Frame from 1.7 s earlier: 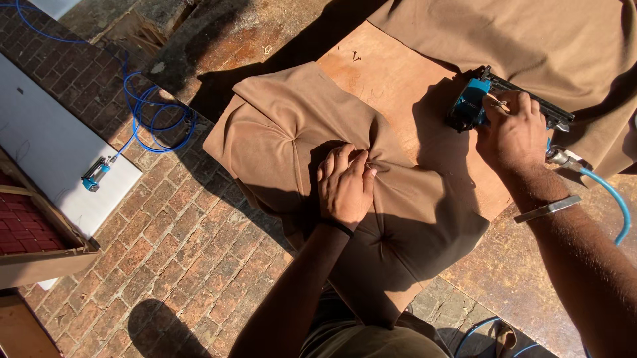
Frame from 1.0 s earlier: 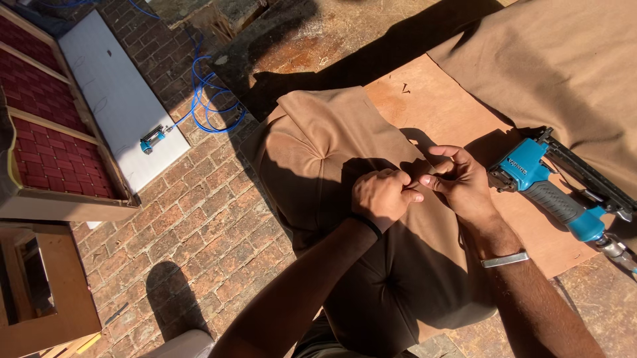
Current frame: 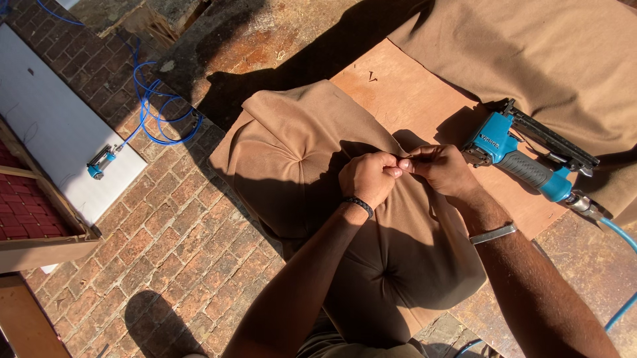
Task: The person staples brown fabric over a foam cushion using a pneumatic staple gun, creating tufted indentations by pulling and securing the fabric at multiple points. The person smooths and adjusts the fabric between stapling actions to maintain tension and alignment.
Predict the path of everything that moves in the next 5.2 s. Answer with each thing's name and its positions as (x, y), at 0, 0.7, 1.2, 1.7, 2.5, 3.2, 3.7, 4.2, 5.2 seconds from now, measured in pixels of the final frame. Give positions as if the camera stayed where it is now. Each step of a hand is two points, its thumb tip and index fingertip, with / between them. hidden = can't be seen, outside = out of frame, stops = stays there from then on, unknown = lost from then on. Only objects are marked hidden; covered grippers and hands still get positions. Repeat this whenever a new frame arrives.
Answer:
blue pneumatic staple gun: (524, 156) (524, 156) (505, 140) (489, 125) (458, 167) (520, 166) stops
brown tufted cushion fabric: (343, 204) (342, 193) (328, 189) (328, 197) (335, 205) (341, 205) (348, 202) (351, 210) (345, 207)
left hand: (398, 165)/(395, 167) (408, 197)/(389, 164) (393, 182)/(379, 150) (399, 183)/(385, 150) (410, 190)/(391, 155) (402, 187)/(389, 154) (391, 175)/(380, 147) (437, 225)/(417, 195) (469, 253)/(446, 213)
right hand: (402, 164)/(399, 161) (400, 151)/(409, 149) (411, 143)/(422, 141) (474, 141)/(495, 130) (441, 170)/(452, 180) (477, 213)/(477, 183) (441, 224)/(443, 230) (443, 226)/(437, 228) (479, 235)/(472, 226)

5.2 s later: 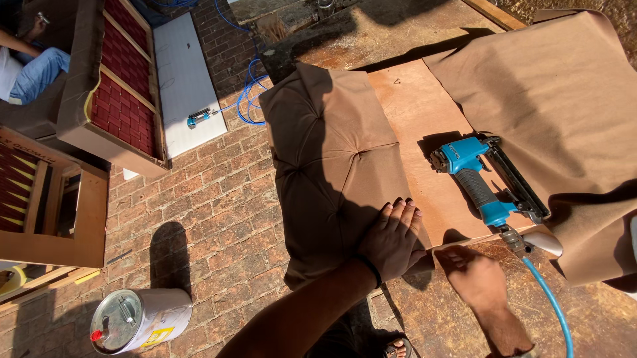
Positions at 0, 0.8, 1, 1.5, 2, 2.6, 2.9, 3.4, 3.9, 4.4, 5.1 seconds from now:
blue pneumatic staple gun: (482, 177) (482, 311) (444, 318) (446, 312) (450, 180) (431, 175) (446, 204) (470, 255) (514, 311) (425, 266) (376, 329)
brown tufted cushion fabric: (338, 174) (336, 175) (339, 174) (339, 172) (347, 171) (336, 166) (335, 166) (337, 169) (336, 171) (336, 171) (339, 262)
left hand: (426, 252)/(417, 210) (429, 258)/(420, 215) (428, 258)/(418, 218) (425, 257)/(417, 215) (401, 215)/(392, 184) (404, 217)/(394, 183) (406, 218)/(395, 184) (407, 221)/(394, 186) (384, 254)/(386, 220) (323, 136)/(318, 105) (288, 199)/(305, 192)
right hand: (452, 257)/(450, 248) (464, 318)/(468, 304) (431, 330)/(437, 324) (434, 317)/(445, 328) (452, 197)/(475, 189) (429, 183)/(447, 185) (445, 213)/(459, 214) (469, 266)/(484, 270) (494, 315)/(506, 290) (407, 277)/(434, 251) (343, 325)/(384, 322)

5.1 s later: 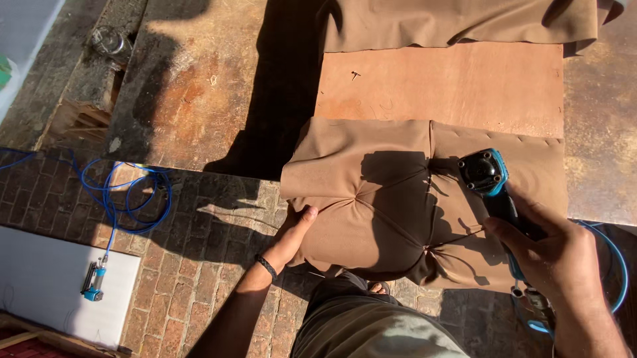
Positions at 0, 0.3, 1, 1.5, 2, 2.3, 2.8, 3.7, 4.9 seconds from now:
blue pneumatic staple gun: (498, 204) (566, 195) (555, 246) (555, 246) (555, 246) (555, 246) (555, 246) (555, 246) outside
brown tufted cushion fabric: (418, 199) (547, 262) (558, 329) (529, 326) (515, 331) (508, 330) (522, 329) (530, 320) (528, 308)
left hand: (313, 211)/(306, 195) (439, 343)/(414, 303) (421, 288)/(424, 289) (404, 280)/(401, 279) (459, 338)/(465, 343) (450, 333)/(455, 335) (423, 344)/outside (416, 330)/(484, 353) (427, 334)/(484, 349)
right hand: (491, 227)/(509, 189) (542, 225)/(548, 194) outside/(413, 335) outside/(391, 354) (408, 355)/(387, 350) outside (402, 343)/(384, 336) (416, 324)/(419, 313) outside

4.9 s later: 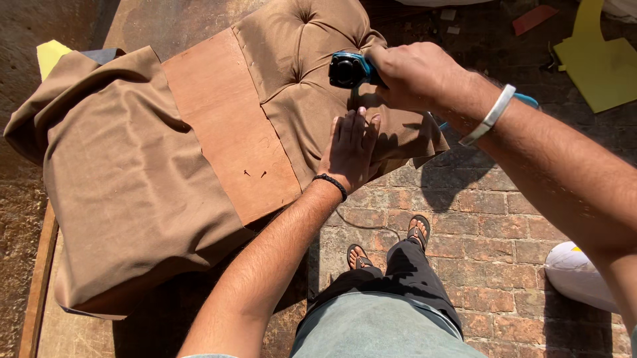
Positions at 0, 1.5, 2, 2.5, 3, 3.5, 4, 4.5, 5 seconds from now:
blue pneumatic staple gun: (373, 70) (410, 211) (349, 77) (348, 91) (348, 91) (348, 91) (353, 96) (361, 254) (326, 246)
brown tufted cushion fabric: (328, 87) (327, 98) (328, 101) (337, 107) (336, 108) (332, 102) (329, 98) (333, 108) (332, 110)
left hand: (379, 158)/(373, 114) (334, 180)/(348, 139) (316, 191)/(322, 181) (318, 201)/(318, 200) (353, 187)/(361, 153) (329, 185)/(341, 155) (315, 181)/(334, 154) stops
right hand: (380, 97)/(381, 67) (413, 198)/(398, 199) (351, 99)/(329, 62) (339, 192)/(332, 200) (321, 204)/(320, 200) (325, 205)/(321, 199) (336, 129)/(333, 74) (368, 243)/(348, 234) (338, 226)/(340, 242)

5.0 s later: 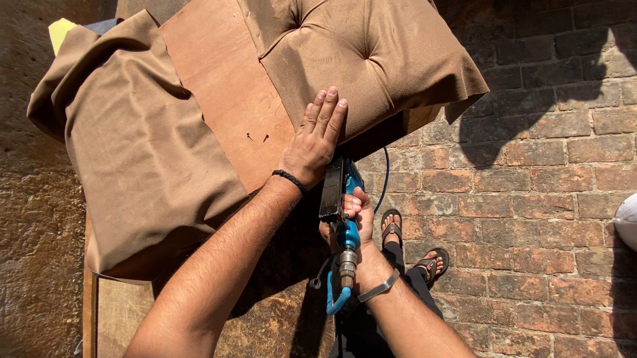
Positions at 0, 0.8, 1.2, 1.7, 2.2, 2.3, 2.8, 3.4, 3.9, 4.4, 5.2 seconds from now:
blue pneumatic staple gun: (342, 203) (373, 203) (367, 193) (434, 169) outside outside outside (99, 132) (29, 164) stops
brown tufted cushion fabric: (343, 50) (342, 47) (341, 49) (339, 16) (339, 16) (339, 16) (339, 16) (339, 16) (277, 185) (272, 199) (270, 220)
left hand: (327, 134)/(343, 98) (356, 133)/(363, 93) (346, 129)/(364, 95) (358, 142)/(346, 90) (422, 89)/(387, 40) (443, 38)/outside (391, 67)/(382, 67) (214, 232)/(195, 275) (197, 252)/(186, 293) (194, 264)/(185, 307) (189, 278)/(185, 317)
right hand: (357, 181)/(361, 200) (389, 184)/(391, 204) (377, 172)/(382, 190) (446, 171)/(422, 165) outside outside outside (165, 135)/(121, 151) (168, 223)/(156, 230) (189, 262)/(181, 270) (181, 301)/(185, 293)

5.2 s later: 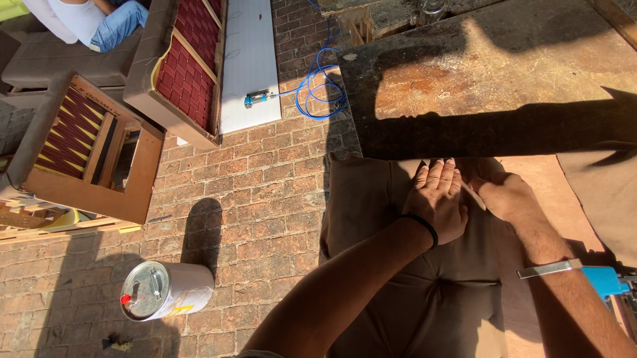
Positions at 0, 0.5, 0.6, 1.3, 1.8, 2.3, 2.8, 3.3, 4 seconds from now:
blue pneumatic staple gun: (609, 290) (609, 290) (609, 290) (559, 199) (519, 148) (510, 174) (515, 194) (518, 241) (620, 339)
brown tufted cushion fabric: (413, 273) (410, 293) (408, 293) (414, 300) (406, 291) (405, 294) (404, 304) (406, 322) outside
left hand: (461, 204)/(451, 169) (464, 212)/(455, 172) (466, 212)/(456, 171) (481, 216)/(468, 172) (484, 215)/(470, 173) (487, 218)/(470, 177) (485, 224)/(459, 210) (479, 249)/(477, 213) (483, 259)/(483, 223)
right hand: (470, 178)/(480, 183) (520, 222)/(550, 226) (561, 292)/(617, 303) (551, 225)/(590, 238) (546, 164)/(546, 160) (544, 177)/(535, 168) (558, 209)/(558, 204) (557, 254)/(558, 245) outside/(630, 330)

